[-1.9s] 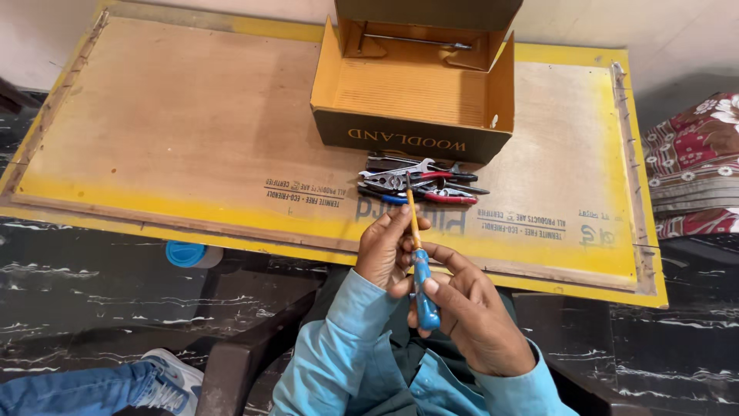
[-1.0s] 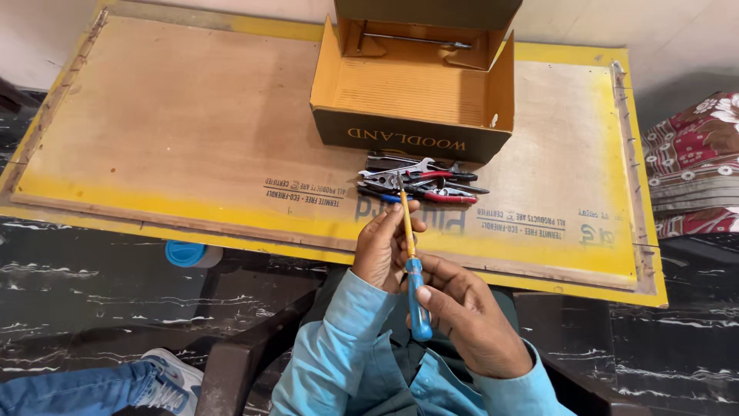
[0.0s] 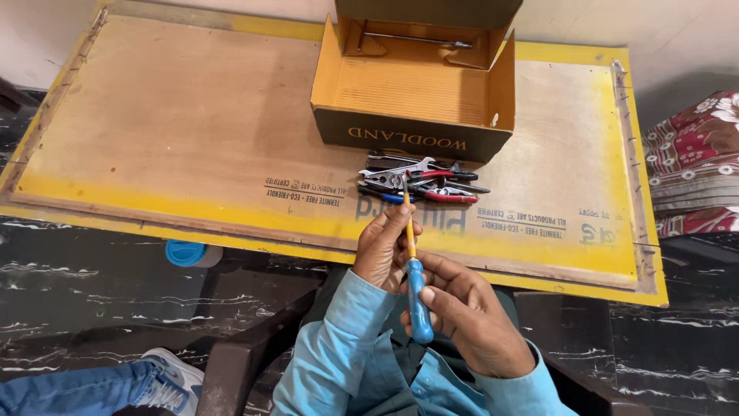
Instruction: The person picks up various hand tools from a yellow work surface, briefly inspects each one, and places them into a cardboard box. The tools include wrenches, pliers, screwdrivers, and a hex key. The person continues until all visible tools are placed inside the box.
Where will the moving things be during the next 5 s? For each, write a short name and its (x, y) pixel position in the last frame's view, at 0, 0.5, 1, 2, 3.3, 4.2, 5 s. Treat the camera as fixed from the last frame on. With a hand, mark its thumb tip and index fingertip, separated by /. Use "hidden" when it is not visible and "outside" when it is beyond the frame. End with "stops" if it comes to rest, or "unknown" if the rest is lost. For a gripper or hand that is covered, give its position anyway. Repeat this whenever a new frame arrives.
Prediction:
blue-handled screwdriver with yellow shaft: (413, 260) (413, 258) (416, 259) (423, 260) (461, 89) hidden (483, 100)
left hand: (403, 208)/(409, 213) (402, 208)/(418, 205) (405, 210)/(414, 209) (409, 213)/(414, 208) (426, 132)/(428, 122) (434, 132)/(430, 117) (427, 125)/(434, 108)
right hand: (425, 288)/(407, 259) (418, 293)/(408, 255) (419, 292)/(407, 256) (423, 284)/(415, 250) (453, 90)/(467, 78) (474, 119)/(483, 105) (461, 97)/(461, 90)

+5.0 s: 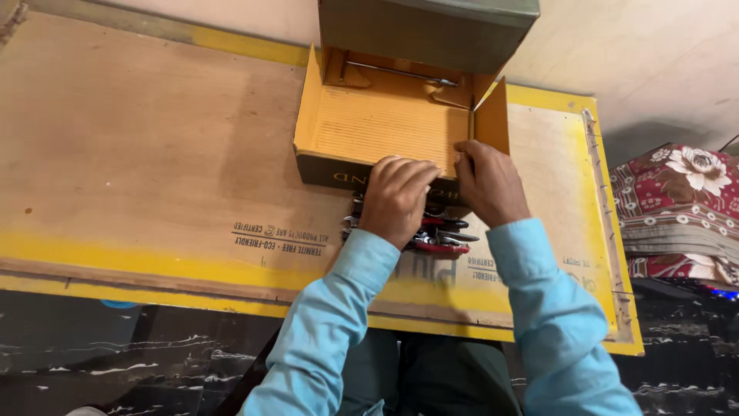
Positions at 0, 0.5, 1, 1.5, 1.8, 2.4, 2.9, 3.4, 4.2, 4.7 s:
red-handled pliers: (430, 235) (430, 235) (422, 241) (420, 242) (431, 239) (415, 308) (423, 330) (429, 356) stops
left hand: (428, 183)/(437, 167) (381, 252)/(376, 228) (388, 261)/(370, 228) (389, 262)/(356, 222) (387, 261)/(356, 223) (384, 272)/(425, 261) (389, 284)/(430, 268) (384, 299)/(429, 295) (395, 299)/(414, 293) (455, 357)/(427, 302)
right hand: (462, 154)/(461, 145) (475, 249)/(484, 225) (436, 267)/(447, 220) (446, 260)/(447, 225) (455, 265)/(469, 232) (434, 349)/(406, 353) (470, 352)/(393, 374) (482, 380)/(401, 395) (464, 387)/(422, 401) (442, 379)/(409, 386)

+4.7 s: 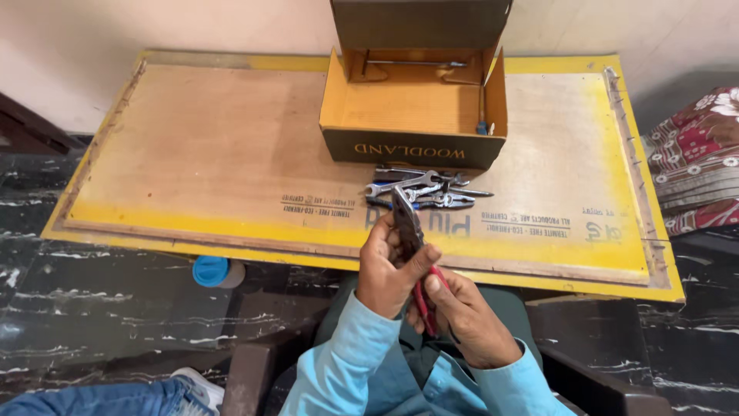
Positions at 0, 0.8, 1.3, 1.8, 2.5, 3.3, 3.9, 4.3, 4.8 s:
red-handled pliers: (418, 260) (439, 272) (436, 264) (435, 267) (436, 257) (433, 252) (427, 243) (444, 176) (447, 97)
left hand: (434, 248)/(416, 215) (436, 254)/(432, 221) (446, 257)/(424, 219) (441, 247)/(430, 216) (411, 218)/(424, 204) (424, 224)/(428, 205) (422, 213)/(435, 195) (427, 184)/(425, 161) (424, 140)/(420, 122)
right hand: (432, 274)/(410, 290) (461, 289)/(420, 285) (441, 285)/(424, 269) (459, 277)/(412, 285) (468, 250)/(413, 255) (453, 245)/(418, 251) (419, 261)/(418, 224) (441, 176)/(434, 163) (437, 82)/(444, 100)

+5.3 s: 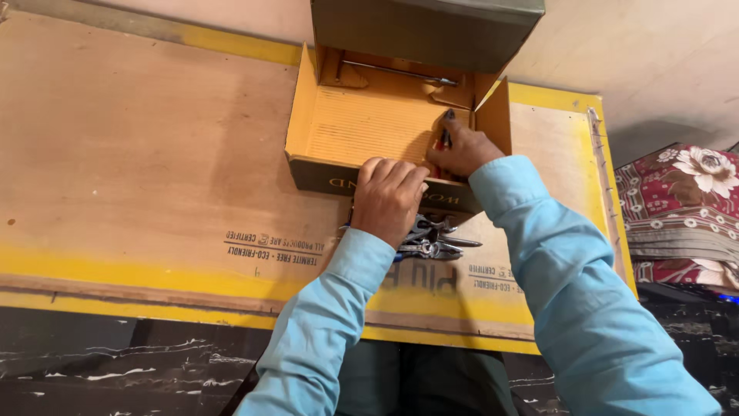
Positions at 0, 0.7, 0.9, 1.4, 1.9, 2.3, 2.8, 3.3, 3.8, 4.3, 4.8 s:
red-handled pliers: (446, 142) (448, 137) (449, 137) (453, 137) (461, 144) stops
blue-handled pliers: (410, 250) (410, 250) (410, 250) (410, 250) (410, 250) (410, 250) (410, 250) (411, 261) (411, 244) (409, 254) (468, 289)
large silver open-ended wrench: (395, 240) (395, 240) (395, 240) (395, 240) (395, 240) (395, 240) (395, 240) (395, 240) (395, 240) (384, 250) (388, 255)
left hand: (423, 185)/(425, 171) (424, 188)/(426, 173) (424, 187)/(427, 171) (424, 186)/(426, 170) (421, 194)/(427, 172) (367, 262)/(363, 236) (368, 270)/(358, 241) (370, 270)/(359, 245) (372, 272)/(348, 233) (368, 268)/(358, 242) (360, 266)/(358, 247)
right hand: (428, 152)/(445, 120) (433, 174)/(445, 137) (434, 176)/(447, 139) (436, 172)/(456, 137) (467, 175)/(468, 159) (481, 261)/(481, 243) (450, 280)/(467, 255) (445, 282)/(451, 260) (446, 268)/(449, 258) (439, 273)/(443, 264) (518, 277)/(509, 270)

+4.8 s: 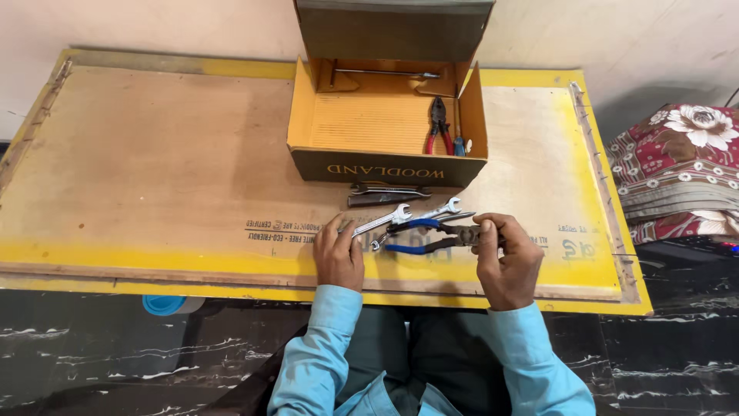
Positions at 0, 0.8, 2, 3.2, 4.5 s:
blue-handled pliers: (439, 236) (446, 242) (440, 264) (443, 273) (416, 256)
left hand: (357, 239)/(353, 222) (424, 276)/(405, 231) (404, 266)/(442, 296) (395, 260)/(438, 294) (353, 211)/(380, 223)
right hand: (483, 222)/(477, 218) (497, 224)/(481, 229) (451, 261)/(431, 232) (447, 257)/(444, 252) (428, 290)/(430, 250)

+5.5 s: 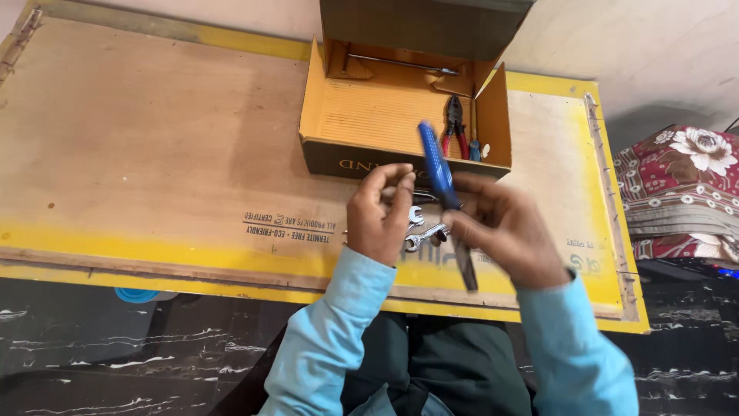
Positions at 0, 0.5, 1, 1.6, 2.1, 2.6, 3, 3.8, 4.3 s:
blue-handled pliers: (447, 202) (436, 105) (426, 124) (429, 122) stops
left hand: (411, 179)/(410, 169) (416, 164)/(415, 145) (412, 156)/(415, 142) (412, 159)/(415, 145) (411, 170)/(416, 147) (391, 244)/(399, 225) (391, 257)/(394, 235) (392, 252)/(389, 235) (389, 249)/(382, 240)
right hand: (446, 224)/(452, 180) (429, 103)/(439, 107) (416, 133)/(442, 114) (416, 146)/(439, 118) (443, 127)/(450, 116) (491, 224)/(491, 213) (470, 248)/(472, 233) (460, 249)/(459, 237) (457, 250)/(459, 240)

